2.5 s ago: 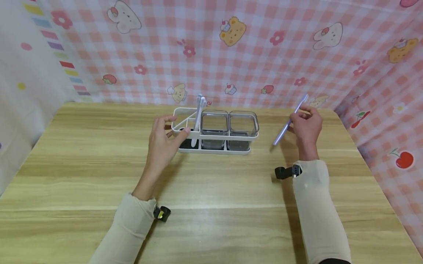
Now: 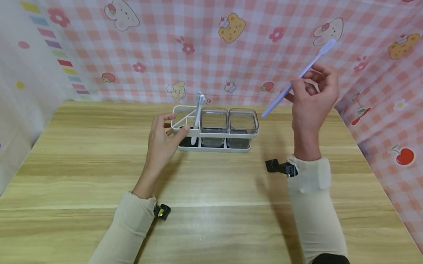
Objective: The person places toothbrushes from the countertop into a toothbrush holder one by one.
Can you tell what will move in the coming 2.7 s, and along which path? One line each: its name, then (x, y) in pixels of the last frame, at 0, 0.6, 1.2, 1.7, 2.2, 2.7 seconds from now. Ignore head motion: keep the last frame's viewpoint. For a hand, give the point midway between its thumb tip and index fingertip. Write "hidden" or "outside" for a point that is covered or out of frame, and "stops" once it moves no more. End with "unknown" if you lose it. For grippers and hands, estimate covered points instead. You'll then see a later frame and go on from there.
purple toothbrush: (299, 78) (280, 81) (262, 85) (255, 85) (245, 86) (235, 87)
right hand: (297, 74) (280, 77) (264, 80) (257, 80) (247, 81) (237, 83)

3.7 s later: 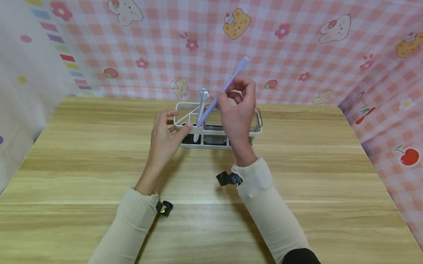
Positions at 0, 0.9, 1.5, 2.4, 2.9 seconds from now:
purple toothbrush: (223, 91) (218, 95) (213, 101) (205, 108) (200, 114)
right hand: (225, 89) (217, 95) (211, 101) (204, 110) (201, 116)

